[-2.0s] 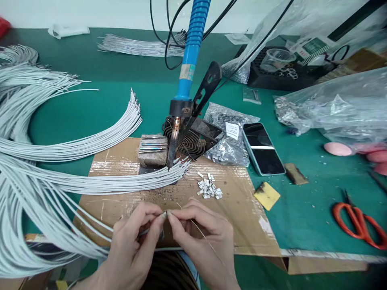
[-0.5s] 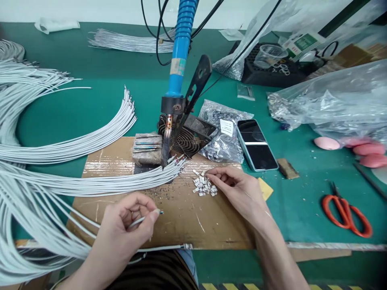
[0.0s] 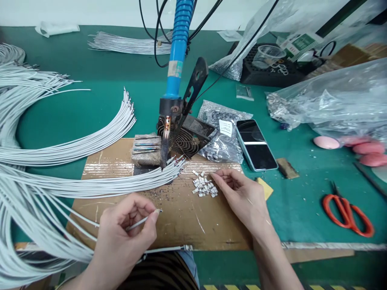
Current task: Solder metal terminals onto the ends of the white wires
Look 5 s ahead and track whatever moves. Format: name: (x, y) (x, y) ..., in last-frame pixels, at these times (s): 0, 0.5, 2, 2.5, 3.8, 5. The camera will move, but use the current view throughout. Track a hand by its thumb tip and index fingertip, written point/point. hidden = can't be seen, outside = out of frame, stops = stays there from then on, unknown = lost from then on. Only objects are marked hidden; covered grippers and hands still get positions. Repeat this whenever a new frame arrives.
white wire: (138, 223) (139, 221) (138, 223) (141, 229) (141, 216) (139, 189)
thin solder wire: hidden (227, 208) (203, 231) (198, 237) (208, 226) (194, 207)
small metal terminal: (209, 175) (195, 198) (162, 218) (160, 217) (164, 207) (162, 179)
left hand: (158, 213)/(154, 221) (161, 208)/(155, 213) (155, 210)/(154, 220) (153, 207)/(154, 217) (163, 208)/(159, 215) (156, 182)/(153, 185)
right hand: (208, 173)/(213, 178) (193, 189)/(197, 196) (163, 213)/(156, 211) (160, 210)/(154, 217) (166, 200)/(163, 198) (179, 185)/(180, 197)

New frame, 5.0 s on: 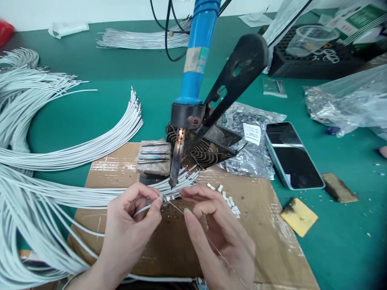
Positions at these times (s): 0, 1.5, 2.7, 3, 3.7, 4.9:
white wire: (142, 209) (149, 197) (149, 200) stops
thin solder wire: (212, 243) (215, 234) (215, 235) (216, 234) (214, 232) (217, 236)
small metal terminal: (170, 197) (173, 190) stops
left hand: (163, 201)/(159, 205) (169, 188)/(167, 192) (167, 192)/(166, 195) stops
right hand: (192, 208)/(193, 225) (188, 198)/(193, 214) (188, 197)/(190, 212) (187, 197)/(190, 211) (185, 197)/(190, 211) (184, 197)/(187, 211)

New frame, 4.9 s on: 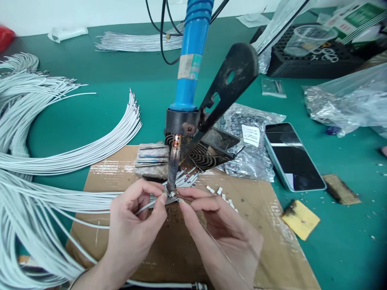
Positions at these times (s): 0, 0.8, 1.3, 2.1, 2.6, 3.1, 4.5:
white wire: (144, 208) (145, 208) (144, 209) outside outside stops
white wire: hidden hidden hidden hidden hidden (154, 258) (154, 247)
thin solder wire: (215, 242) (216, 242) (214, 243) hidden hidden hidden (228, 288)
small metal terminal: (172, 194) (173, 194) (172, 195) outside (193, 268) stops
left hand: (165, 197)/(163, 202) (163, 194)/(166, 202) (164, 196)/(166, 204) (181, 275)/outside (114, 225)/(117, 210) (130, 257)/(121, 269) (174, 234)/(165, 247)
right hand: (182, 201)/(185, 216) (181, 202)/(184, 212) (180, 203)/(182, 214) (318, 225)/(265, 212) (294, 226)/(246, 215) (247, 198)/(235, 197) (178, 241)/(170, 238)

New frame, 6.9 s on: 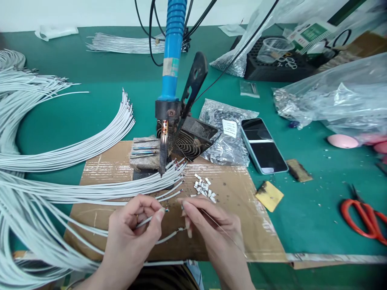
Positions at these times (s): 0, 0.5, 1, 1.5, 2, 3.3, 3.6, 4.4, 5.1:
white wire: (144, 222) (145, 219) (143, 217) (142, 217) (143, 217) (147, 219) (146, 215) (140, 195) (141, 188)
thin solder wire: (219, 226) (215, 231) (213, 233) (211, 230) (210, 235) hidden hidden (193, 213) (200, 206)
small metal terminal: (183, 207) (173, 211) (169, 215) (169, 215) (169, 215) (172, 213) (175, 206) (164, 182) (164, 176)
left hand: (167, 210)/(162, 215) (167, 211)/(161, 216) (166, 209)/(159, 216) (167, 208)/(160, 216) (168, 210)/(160, 214) (170, 213)/(167, 217) (170, 208)/(165, 212) (157, 185)/(156, 189) (160, 179)/(156, 183)
right hand: (183, 202)/(179, 201) (176, 207)/(172, 209) (171, 213)/(168, 211) (170, 210)/(168, 213) (171, 214)/(167, 213) (174, 207)/(171, 210) (198, 202)/(180, 190) (176, 192)/(179, 207) (176, 186)/(180, 195)

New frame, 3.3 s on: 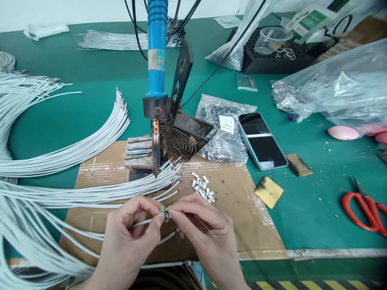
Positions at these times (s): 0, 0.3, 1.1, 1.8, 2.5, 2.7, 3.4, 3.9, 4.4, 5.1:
white wire: (141, 223) (141, 218) (134, 198) (135, 191) stops
thin solder wire: hidden hidden (188, 214) (196, 207) (195, 206) (196, 207) (195, 206) (194, 205) (196, 207) (196, 208)
small metal terminal: (167, 215) (170, 208) (159, 183) (159, 177) (159, 176) (159, 176) (158, 176) stops
left hand: (166, 215)/(162, 220) (165, 209)/(161, 215) (152, 186)/(151, 191) (154, 180)/(151, 185) (153, 178)/(151, 182) (154, 178)/(150, 183) (154, 178)/(150, 181) (149, 177)/(149, 185) (149, 178)/(149, 185) (152, 180)/(150, 186)
right hand: (169, 209)/(166, 213) (194, 203)/(176, 191) (171, 193)/(174, 208) (172, 187)/(175, 196) (170, 185)/(175, 196) stops

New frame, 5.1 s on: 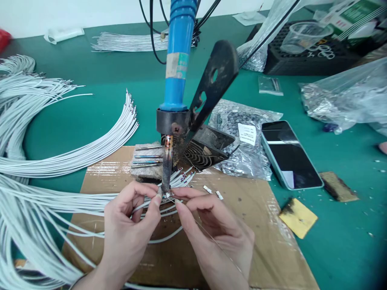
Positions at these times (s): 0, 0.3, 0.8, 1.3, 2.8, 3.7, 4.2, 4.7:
white wire: (140, 207) (140, 206) (140, 207) (141, 207) (140, 207) (144, 232) (157, 248) (157, 248)
thin solder wire: (212, 238) (210, 237) (210, 239) (210, 238) (208, 240) (255, 231) (265, 249) hidden
small metal terminal: (167, 195) (167, 194) (167, 195) (168, 195) (167, 195) (174, 224) (185, 246) (185, 246)
white wire: hidden hidden hidden hidden hidden (176, 213) (166, 224) outside
left hand: (159, 195)/(157, 202) (158, 195)/(157, 200) (157, 193)/(157, 201) (157, 193)/(156, 201) (157, 194)/(159, 202) (161, 219)/(163, 232) (142, 226)/(149, 226) outside
right hand: (179, 201)/(183, 217) (178, 200)/(181, 215) (179, 203)/(182, 218) (177, 202)/(180, 215) (174, 202)/(177, 213) (270, 218)/(239, 221) (277, 229)/(228, 227) (246, 232)/(222, 236)

